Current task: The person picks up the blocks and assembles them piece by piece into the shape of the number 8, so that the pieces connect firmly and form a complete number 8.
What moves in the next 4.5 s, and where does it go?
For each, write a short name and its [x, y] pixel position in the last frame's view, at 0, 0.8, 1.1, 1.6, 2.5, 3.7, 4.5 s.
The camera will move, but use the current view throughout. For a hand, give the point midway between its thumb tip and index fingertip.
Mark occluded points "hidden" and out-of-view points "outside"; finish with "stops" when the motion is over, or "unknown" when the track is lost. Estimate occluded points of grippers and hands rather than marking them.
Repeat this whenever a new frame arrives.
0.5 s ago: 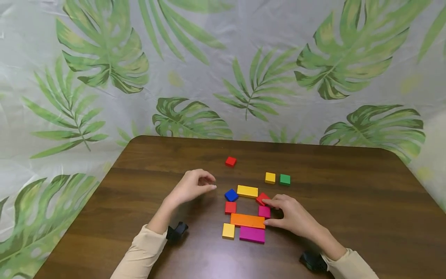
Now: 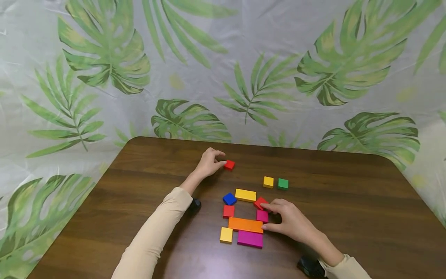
red square block: [229, 165] [228, 168] [222, 174] [213, 186] [206, 219] [214, 253] [224, 257]
left hand: [228, 159] [229, 167] [222, 172] [214, 184] [204, 217] [211, 250] [221, 253]

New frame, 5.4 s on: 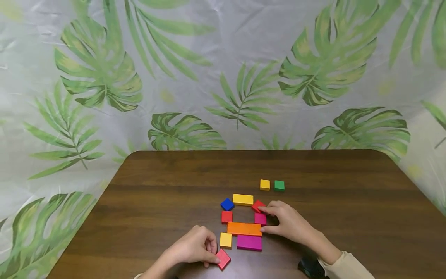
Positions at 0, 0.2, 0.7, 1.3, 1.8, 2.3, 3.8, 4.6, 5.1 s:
left hand: [220, 257] [219, 258] [220, 256] [221, 255] [221, 255] [221, 255] [226, 222] [230, 225] [230, 225]

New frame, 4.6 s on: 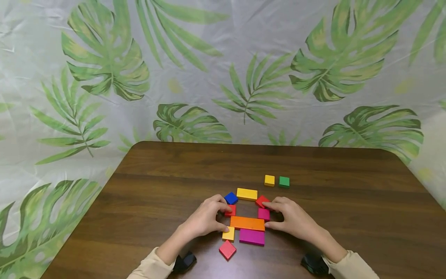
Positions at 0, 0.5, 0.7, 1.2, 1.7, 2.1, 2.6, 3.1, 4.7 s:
green square block: [284, 181] [284, 181] [284, 181] [284, 181] [284, 181] [284, 181] [286, 190] [289, 211] [268, 236]
right hand: [266, 214] [269, 209] [274, 201] [286, 182] [287, 182] [288, 179] [289, 190] [291, 211] [271, 237]

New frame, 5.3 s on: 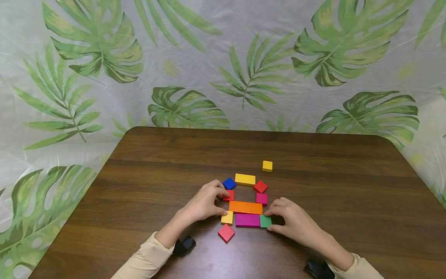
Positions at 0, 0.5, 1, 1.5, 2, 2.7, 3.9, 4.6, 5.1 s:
magenta rectangular block: [247, 220] [246, 220] [246, 219] [246, 220] [246, 219] [245, 220] [249, 240] [247, 240] [246, 242]
right hand: [268, 222] [267, 222] [266, 221] [251, 220] [248, 221] [249, 220] [252, 241] [254, 241] [252, 244]

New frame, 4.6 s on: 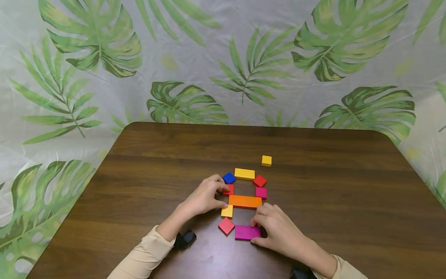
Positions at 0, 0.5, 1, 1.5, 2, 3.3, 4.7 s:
yellow square block: [266, 160] [266, 160] [266, 160] [266, 160] [266, 160] [274, 165] [288, 207]
right hand: [254, 234] [252, 237] [265, 217] [269, 217] [271, 187] [278, 164] [291, 208]

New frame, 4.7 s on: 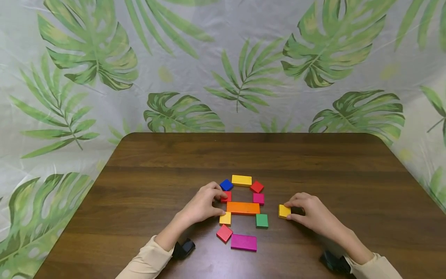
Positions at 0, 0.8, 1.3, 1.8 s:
yellow square block: [284, 211] [271, 236] [265, 236] [264, 234]
right hand: [287, 211] [275, 238] [268, 238] [267, 236]

